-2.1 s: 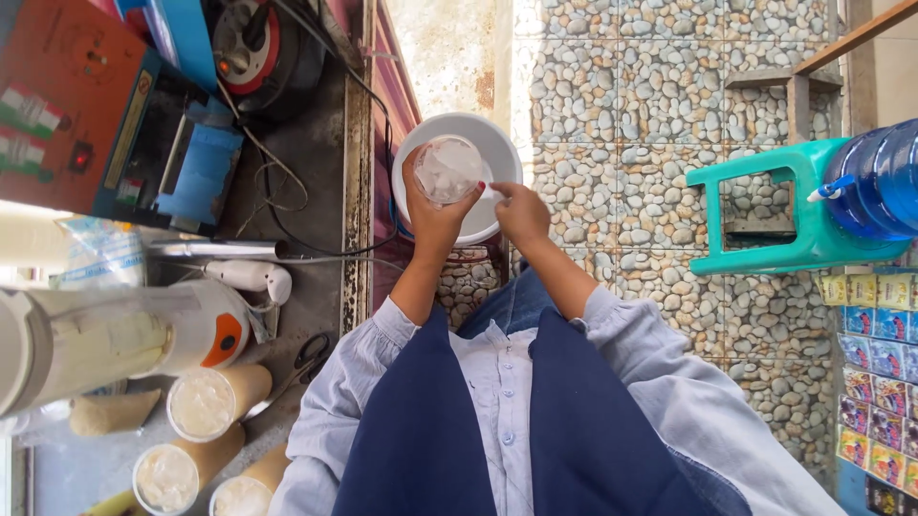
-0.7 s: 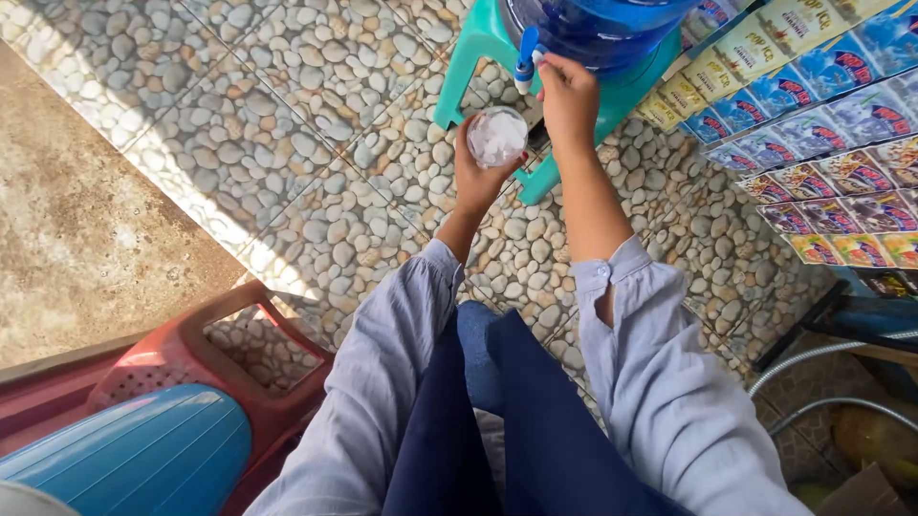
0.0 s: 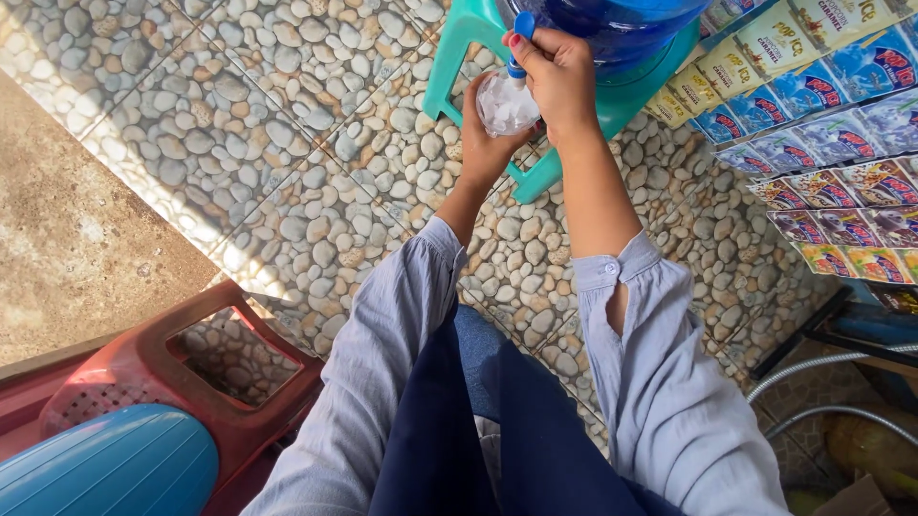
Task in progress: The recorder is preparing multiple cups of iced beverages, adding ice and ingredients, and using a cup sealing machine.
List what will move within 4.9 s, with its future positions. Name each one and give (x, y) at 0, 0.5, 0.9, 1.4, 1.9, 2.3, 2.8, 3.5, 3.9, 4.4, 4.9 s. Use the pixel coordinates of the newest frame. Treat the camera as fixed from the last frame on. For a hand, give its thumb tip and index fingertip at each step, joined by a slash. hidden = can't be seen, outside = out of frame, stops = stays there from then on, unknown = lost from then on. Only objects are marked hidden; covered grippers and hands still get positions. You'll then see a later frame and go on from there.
clear plastic cup of iced beige drink: (506, 105) (509, 114) (517, 115) (521, 117) (520, 120) (516, 124) (496, 154) (393, 315) (290, 396) (181, 503) outside
blue and white water tap: (519, 43) (512, 52) (522, 56) (528, 53) (531, 50) (534, 54) (569, 180) stops
left hand: (535, 130)/(493, 72) (538, 139)/(499, 82) (549, 142)/(505, 81) (550, 145)/(504, 85) (551, 148)/(504, 89) (547, 151)/(501, 94) (526, 182)/(478, 124) (437, 341)/(363, 283) (350, 417)/(251, 363) (251, 504)/(134, 469) outside
right hand: (513, 35)/(504, 38) (507, 49)/(499, 52) (515, 53)/(508, 55) (519, 51)/(513, 54) (519, 49)/(512, 50) (523, 52)/(515, 53) (552, 120)/(544, 120) (427, 324)/(431, 316) (314, 419)/(312, 407) (128, 511)/(121, 507) outside

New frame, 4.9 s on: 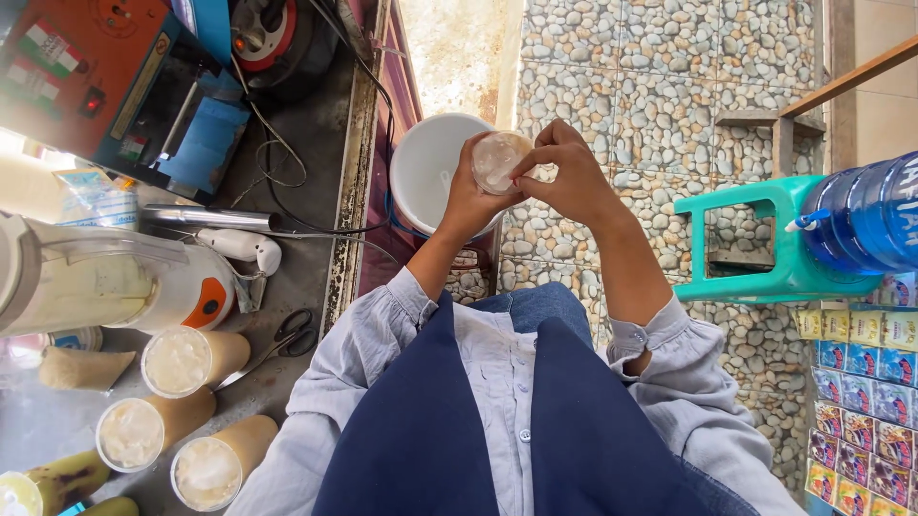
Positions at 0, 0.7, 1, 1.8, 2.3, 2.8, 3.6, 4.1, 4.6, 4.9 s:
clear plastic cup of iced beige drink: (502, 162) (456, 159) (403, 161) (255, 167) (243, 152) (249, 134) (396, 129) (399, 131) (367, 129) (357, 121)
round blue bucket lid: (209, 29) (209, 29) (206, 25) (197, 17) (203, 9) outside (482, 136) (454, 168) (444, 161) (444, 158)
left hand: (530, 195)/(494, 136) (487, 188)/(441, 130) (438, 189)/(385, 136) (296, 179)/(229, 148) (283, 160)/(220, 138) (290, 143)/(224, 117) (430, 151)/(381, 105) (432, 153)/(383, 108) (403, 146)/(349, 106) (393, 137)/(337, 99)
right hand: (520, 187)/(515, 176) (484, 123)/(483, 115) (465, 107)/(464, 105) outside outside outside (523, 175)/(530, 162) (494, 186)/(513, 180) (457, 172)/(461, 134) (428, 170)/(413, 143)

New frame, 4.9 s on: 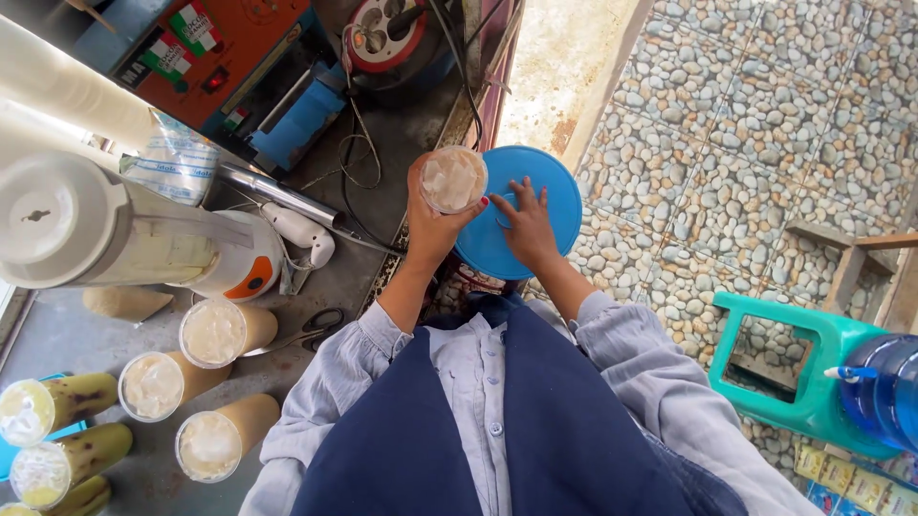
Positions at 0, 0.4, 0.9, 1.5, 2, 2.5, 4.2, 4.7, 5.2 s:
clear plastic cup of iced beige drink: (453, 179) (452, 174) (442, 157) (391, 152) (369, 140) (308, 115) (298, 132) stops
metal sliding cup tray of the sealer: (285, 95) (285, 95) (285, 95) (285, 95) (303, 123) (325, 156) (310, 159) (337, 147) (312, 137)
left hand: (485, 202)/(438, 154) (484, 195)/(438, 148) (477, 173)/(426, 132) (420, 178)/(357, 132) (305, 156)/(295, 145) (400, 226)/(376, 203) unknown
right hand: (498, 222)/(491, 193) (502, 232)/(496, 207) (460, 158)/(465, 109) (396, 191)/(352, 96) (377, 173)/(334, 82) (319, 155)/(257, 60) (334, 161)/(321, 133) (412, 175)/(415, 160) (368, 165)/(369, 182)

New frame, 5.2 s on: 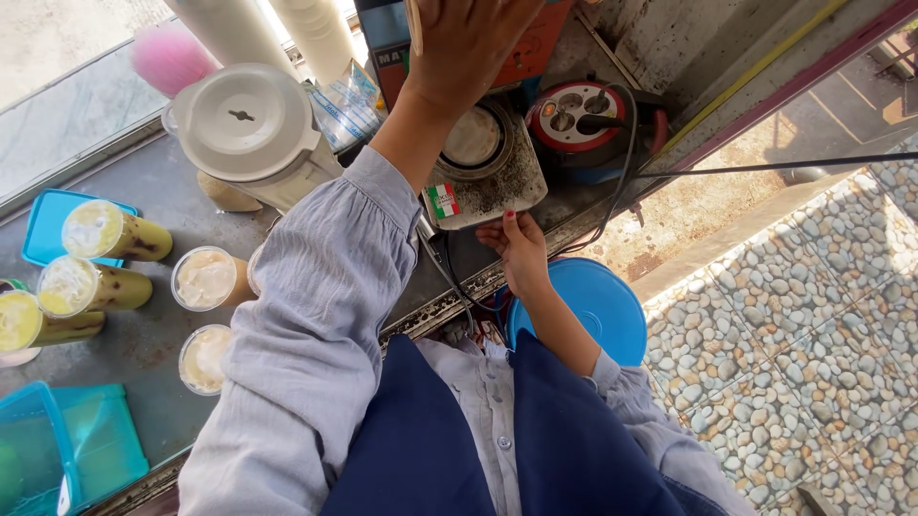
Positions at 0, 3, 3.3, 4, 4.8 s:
metal sliding cup tray of the sealer: (482, 161) (464, 115) (469, 113) (474, 107) (470, 102)
left hand: outside (455, 123)/(455, 129) (454, 121)/(454, 124) (461, 110)/(461, 112) (455, 109)/(454, 111)

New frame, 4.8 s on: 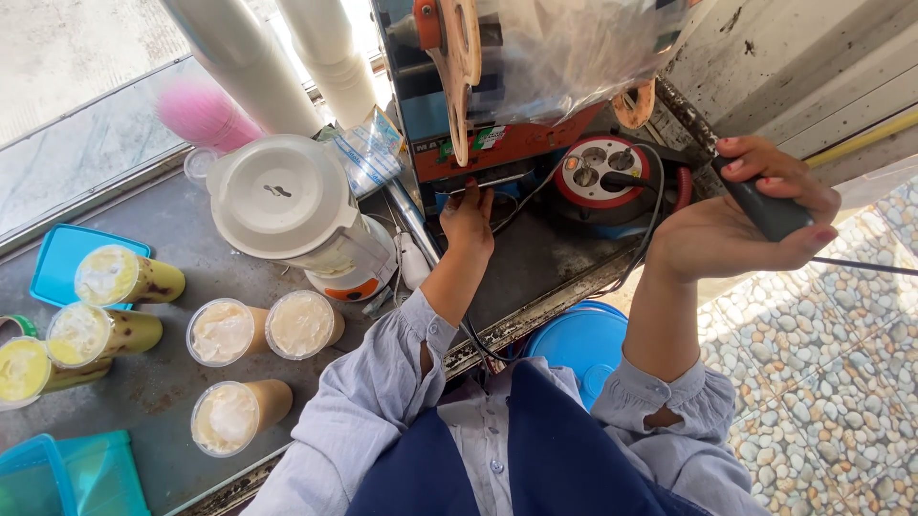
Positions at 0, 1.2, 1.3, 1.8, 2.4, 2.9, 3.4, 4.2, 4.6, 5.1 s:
clear plastic cup of iced beige drink: hidden hidden hidden (519, 202) (518, 207) (526, 221) (502, 289) (102, 397) (128, 388) (127, 387)
metal sliding cup tray of the sealer: (488, 181) (485, 176) (494, 183) (519, 219) (496, 225) stops
left hand: (471, 182)/(470, 182) (470, 179)/(471, 176) (476, 198)/(478, 196) (529, 291)/(529, 273) (495, 241)/(497, 224) (483, 226)/(501, 218) (441, 302)/(442, 287) (242, 477)/(241, 477) (188, 477)/(188, 482) (182, 408)/(184, 412)
right hand: (838, 240)/(771, 189) (727, 42)/(688, 48) (714, 49)/(680, 54) (550, 210)/(535, 201) (541, 221)/(533, 210) (513, 238)/(535, 207) (514, 280)/(467, 271) (116, 399)/(73, 372) (136, 418)/(114, 367) (343, 298)/(338, 297)

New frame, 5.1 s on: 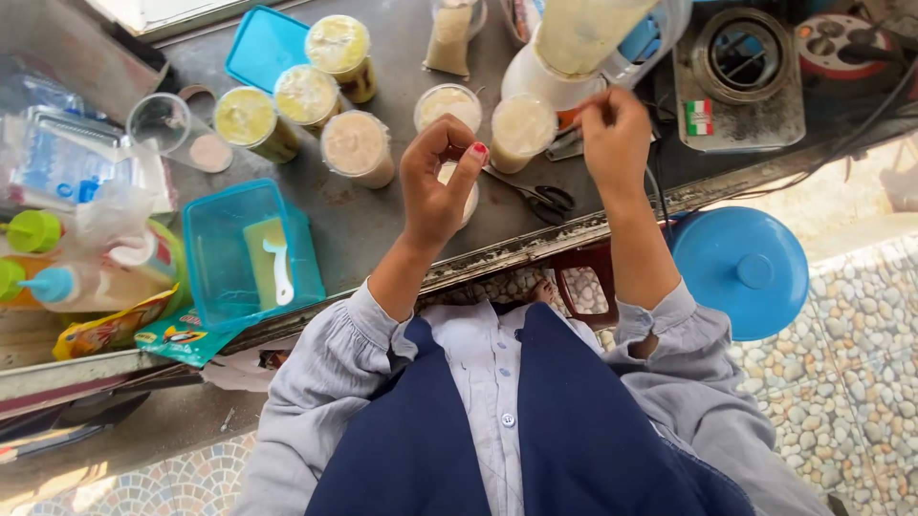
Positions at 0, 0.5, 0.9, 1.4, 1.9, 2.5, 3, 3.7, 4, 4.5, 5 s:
black-handled scissors: (534, 195) (500, 183) (558, 197) (649, 220) (741, 189) (760, 84) (765, 118) (727, 176) (722, 178) (713, 136) (714, 107)
small green, white and red packet: (699, 118) (699, 118) (677, 123) (665, 129) (671, 109) (701, 144) (679, 123) (671, 144) (669, 148) (658, 145) (621, 154)
left hand: (479, 153)/(473, 160) (651, 115)/(645, 125) (685, 123)/(700, 95) (685, 116)/(684, 110) (695, 104)/(713, 90) (737, 140)/(735, 106) (706, 124)/(705, 128) (686, 143)/(691, 143) (684, 150)/(687, 152) (672, 142)/(677, 146) (630, 164)/(626, 159)
right hand: (580, 115)/(573, 115) (539, 201)/(540, 176) (539, 214)/(534, 198) (699, 241)/(674, 216) (792, 221)/(774, 190) (759, 131)/(783, 97) (765, 151)/(788, 122) (730, 202)/(736, 179) (726, 205)/(732, 183) (717, 170)/(753, 141) (701, 148)/(708, 123)

